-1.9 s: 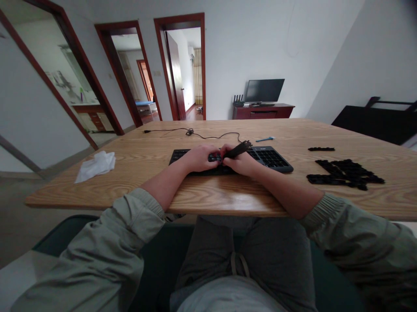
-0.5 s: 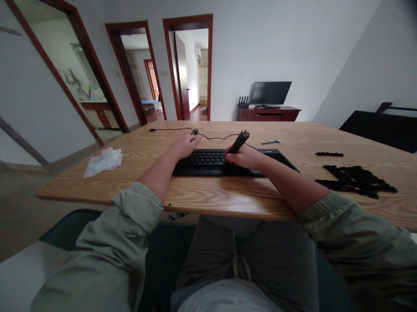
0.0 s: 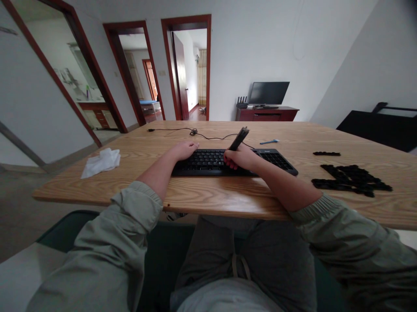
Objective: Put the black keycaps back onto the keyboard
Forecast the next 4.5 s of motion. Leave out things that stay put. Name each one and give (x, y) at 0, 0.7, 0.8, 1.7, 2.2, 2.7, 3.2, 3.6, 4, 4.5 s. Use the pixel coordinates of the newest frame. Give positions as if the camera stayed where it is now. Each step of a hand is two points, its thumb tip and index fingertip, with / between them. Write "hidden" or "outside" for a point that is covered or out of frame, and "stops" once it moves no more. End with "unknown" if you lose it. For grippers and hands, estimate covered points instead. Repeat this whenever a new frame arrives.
black keycap puller tool: (238, 140) (239, 145) (238, 147) (242, 142) (237, 143) (233, 142) (232, 143) (231, 142) (228, 142) (226, 141)
left hand: (199, 144)/(197, 148) (200, 145)/(198, 148) (200, 145)/(198, 148) (202, 147)/(199, 150) (217, 157)/(218, 153) (220, 159)/(222, 159) (218, 161)/(220, 161) (216, 162)/(217, 163) (213, 165)/(217, 167) (217, 162)/(217, 163)
right hand: (226, 158)/(227, 161) (227, 159)/(227, 162) (226, 160)/(227, 163) (225, 158)/(225, 162) (223, 158)/(223, 161) (222, 156)/(221, 158) (220, 157)/(218, 158) (220, 157)/(217, 159) (218, 157)/(215, 159) (216, 156)/(214, 158)

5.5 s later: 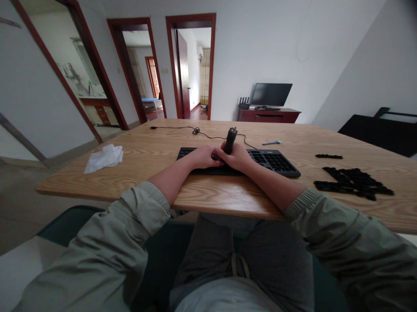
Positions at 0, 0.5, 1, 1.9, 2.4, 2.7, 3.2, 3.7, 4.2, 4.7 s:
black keycap puller tool: (230, 141) (230, 136) (237, 135) (233, 140) (237, 142) (236, 141) (240, 147) (243, 144) (244, 142) (246, 142)
right hand: (215, 150)/(221, 155) (220, 134)/(225, 141) (226, 132)/(230, 139) (225, 137)/(226, 141) (221, 144)/(221, 147) (217, 146)/(217, 148) (222, 145)/(223, 153) (222, 150)/(225, 158) (228, 148)/(226, 154) (229, 148)/(228, 152)

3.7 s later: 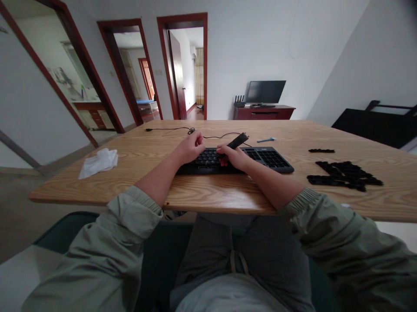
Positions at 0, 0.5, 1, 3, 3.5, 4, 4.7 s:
black keycap puller tool: (237, 142) (238, 141) (240, 140) hidden (304, 138) (302, 143) (296, 121)
left hand: (202, 147)/(201, 145) (217, 164)/(220, 162) (221, 165)/(222, 162) (213, 138)/(210, 131) (211, 139)/(209, 134) stops

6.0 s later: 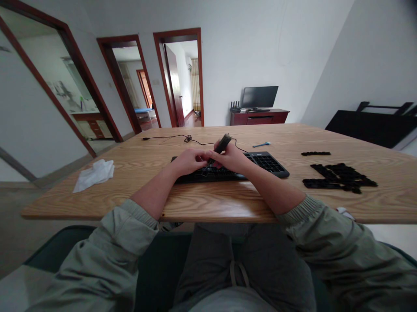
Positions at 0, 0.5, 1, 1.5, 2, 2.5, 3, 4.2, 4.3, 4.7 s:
black keycap puller tool: (222, 146) (226, 145) (227, 147) (226, 149) (223, 150) (225, 150) (228, 149) (230, 153) stops
left hand: (207, 163)/(212, 163) (207, 166)/(207, 165) (206, 168)/(208, 168) (207, 169)/(208, 169) stops
right hand: (206, 153)/(212, 153) (209, 152)/(218, 149) (211, 153)/(218, 150) (212, 156)/(218, 153) (210, 158)/(215, 155) (214, 159)/(216, 155) (215, 158)/(217, 155) (218, 164)/(214, 160) (219, 166)/(215, 163) (211, 157)/(214, 161)

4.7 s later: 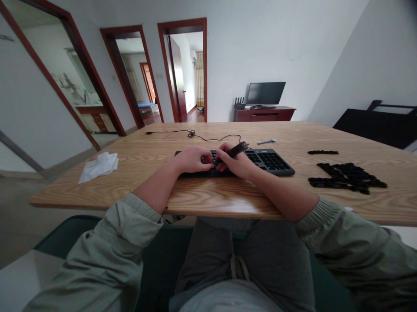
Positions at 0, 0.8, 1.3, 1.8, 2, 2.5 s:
black keycap puller tool: (235, 151) (232, 155) (221, 148) (229, 153) stops
right hand: (215, 152)/(218, 156) (213, 154)/(217, 159) (206, 148)/(211, 153) (215, 155)/(217, 156) stops

